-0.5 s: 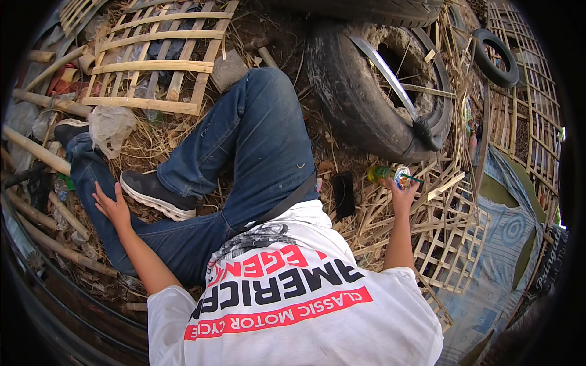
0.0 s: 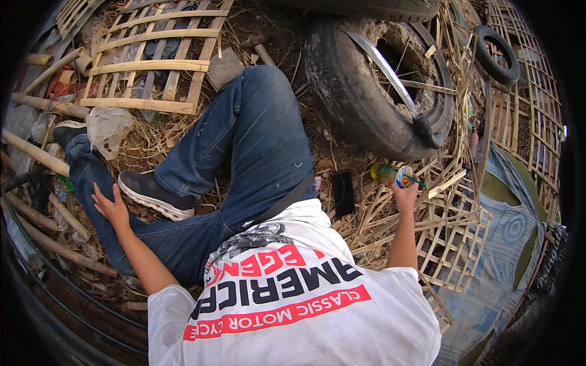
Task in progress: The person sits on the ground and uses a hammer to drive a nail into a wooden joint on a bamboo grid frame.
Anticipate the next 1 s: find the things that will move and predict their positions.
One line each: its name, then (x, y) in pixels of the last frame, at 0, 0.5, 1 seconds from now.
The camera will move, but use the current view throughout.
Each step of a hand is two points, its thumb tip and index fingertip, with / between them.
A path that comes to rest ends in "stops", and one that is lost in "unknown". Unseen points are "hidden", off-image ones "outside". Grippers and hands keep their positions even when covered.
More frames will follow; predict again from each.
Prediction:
left hand: (113, 184)/(94, 183) (117, 183)/(97, 183) (99, 187)/(80, 185)

